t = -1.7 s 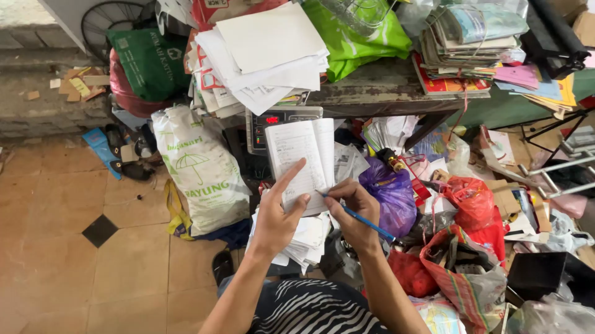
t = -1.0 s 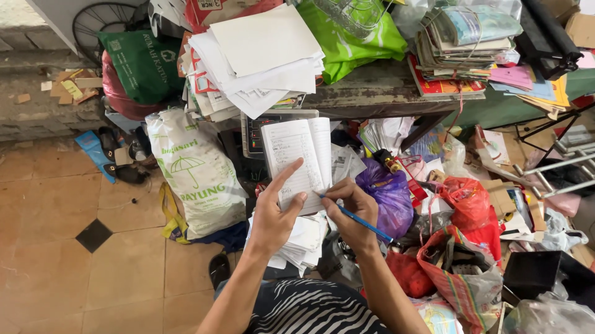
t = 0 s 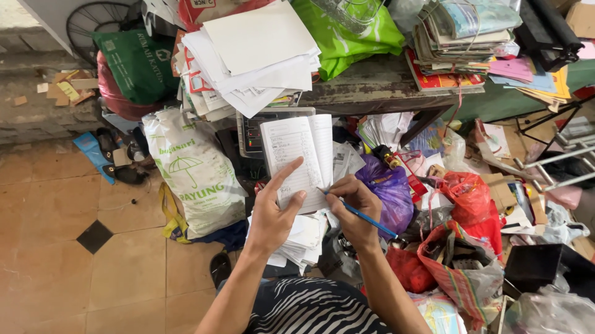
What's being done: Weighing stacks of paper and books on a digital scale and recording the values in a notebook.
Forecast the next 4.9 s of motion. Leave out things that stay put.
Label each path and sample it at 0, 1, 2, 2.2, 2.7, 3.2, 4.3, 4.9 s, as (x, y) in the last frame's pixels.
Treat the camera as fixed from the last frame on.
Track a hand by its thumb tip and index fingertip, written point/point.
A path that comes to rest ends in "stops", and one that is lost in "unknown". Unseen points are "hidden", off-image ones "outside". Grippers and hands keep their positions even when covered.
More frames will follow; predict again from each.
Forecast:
small white notebook: (297, 161) (297, 222) (212, 308) (208, 322) (211, 320) (230, 304) outside (205, 302)
blue pen: (361, 215) (336, 216) (196, 322) outside outside (215, 318) outside (194, 321)
tied bundle of white papers: (301, 238) (301, 238) (290, 189) (296, 192) (295, 208) (336, 200) (387, 149) (387, 149)
loose stack of white papers: hidden hidden (258, 159) (258, 159) (258, 159) (258, 159) (280, 170) (358, 180)
left hand: (304, 193)/(303, 160) (284, 227)/(286, 219) (205, 314)/(219, 317) (196, 328)/(208, 332) (200, 319)/(212, 327) (225, 307)/(235, 312) outside (200, 312)/(211, 318)
right hand: (328, 198)/(333, 196) (322, 208)/(325, 202) (295, 217)/(300, 197) (299, 215)/(305, 203) (295, 234)/(297, 229) (348, 206)/(350, 206) (296, 215)/(304, 213) (372, 183)/(380, 185)

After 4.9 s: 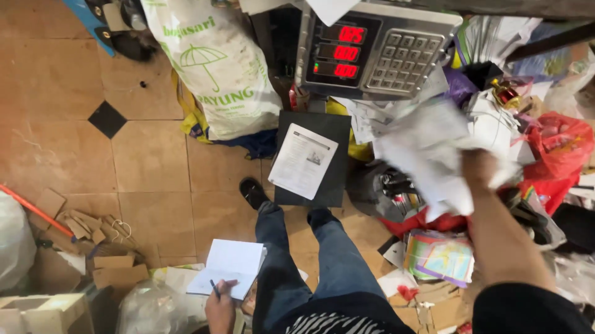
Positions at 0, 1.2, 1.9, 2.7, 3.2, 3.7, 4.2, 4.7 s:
small white notebook: (227, 268) hidden (231, 252) hidden hidden hidden (221, 263) (204, 252)
blue pen: (216, 289) hidden (215, 266) hidden hidden hidden (197, 272) (189, 262)
loose stack of white papers: (435, 156) (503, 146) stops
printed paper sheet: (302, 161) (299, 154) (525, 160) stops
right hand: (449, 154)/(458, 158) (324, 164)/(341, 149) (433, 205)/(428, 206) (359, 191)/(375, 165) (360, 164)/(379, 125) (374, 173)/(391, 133) (375, 164)/(399, 128) (375, 169)/(402, 127)

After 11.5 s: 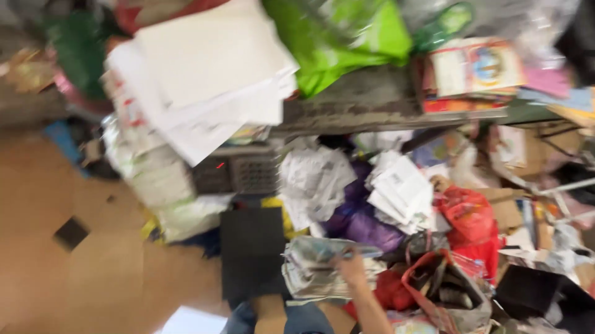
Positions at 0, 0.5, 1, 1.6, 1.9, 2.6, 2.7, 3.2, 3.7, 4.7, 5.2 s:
small white notebook: hidden hidden outside (234, 281) (263, 275) (151, 275) (144, 276) (144, 272) (144, 272) (140, 278) (134, 283)
blue pen: hidden hidden outside (224, 298) (262, 279) (127, 287) (119, 289) (121, 283) (119, 285) (115, 294) (109, 298)
tied bundle of books with blue cover: (330, 265) (266, 279) (238, 281) stops
right hand: (334, 259)/(343, 250) (280, 273)/(284, 271) (275, 307)/(276, 308) (265, 285)/(265, 277) (261, 283)/(263, 273) (251, 235)/(252, 219) (246, 232)/(248, 216) (248, 229)/(250, 212) (244, 226)/(250, 212) (243, 227)/(248, 212) (228, 239)/(230, 229)

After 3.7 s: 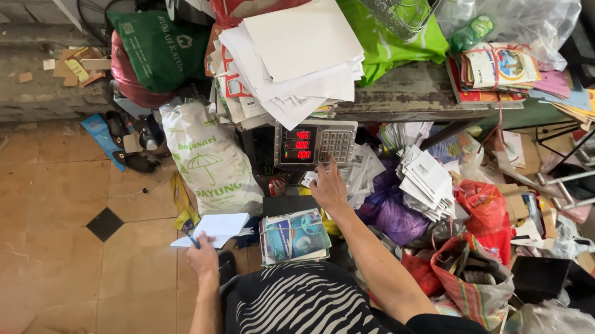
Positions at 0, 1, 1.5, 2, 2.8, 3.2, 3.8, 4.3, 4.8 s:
small white notebook: (214, 230) (210, 236) (207, 239) (206, 238) (207, 236) (208, 238) (215, 242) (285, 237) (289, 246)
blue pen: (193, 240) (190, 249) (187, 251) (186, 250) (186, 249) (187, 251) (192, 254) (236, 250) (283, 245)
left hand: (201, 233)/(211, 240) (197, 242)/(208, 249) (196, 242)/(207, 250) (195, 241)/(206, 249) (196, 240)/(207, 247) (195, 242)/(207, 250) (201, 245)/(212, 254) (280, 247)/(277, 247) (288, 246)/(286, 251)
right hand: (314, 181)/(318, 170) (314, 182)/(317, 169) (299, 194)/(300, 186) (306, 183)/(311, 173) (313, 191)/(315, 180) (330, 179)/(334, 169) (300, 227)/(303, 216) (276, 242)/(276, 238) (322, 176)/(326, 163)

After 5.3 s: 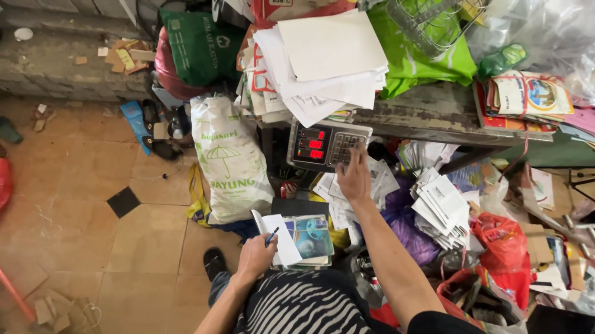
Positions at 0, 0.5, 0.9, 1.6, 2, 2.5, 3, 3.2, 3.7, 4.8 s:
small white notebook: (277, 238) (272, 233) (250, 232) (186, 300) (183, 311) (179, 311) (180, 314) (180, 313) (183, 309) (179, 329)
blue pen: (271, 236) (264, 232) (237, 240) (171, 314) (163, 327) (160, 328) (160, 332) (161, 330) (163, 326) outside
left hand: (276, 237)/(275, 244) (269, 232)/(268, 237) (244, 234)/(243, 244) (181, 307)/(180, 316) (175, 322)/(175, 333) (171, 320)/(172, 333) (173, 323)/outside (172, 322)/outside (175, 318)/(176, 332) outside
right hand: (341, 162)/(352, 146) (343, 160)/(352, 149) (319, 185)/(323, 177) (297, 234)/(308, 221) (297, 244)/(307, 228) (298, 239)/(304, 228) (294, 246)/(303, 227) (299, 235)/(310, 222) (294, 244)/(298, 238) (297, 247)/(304, 250)

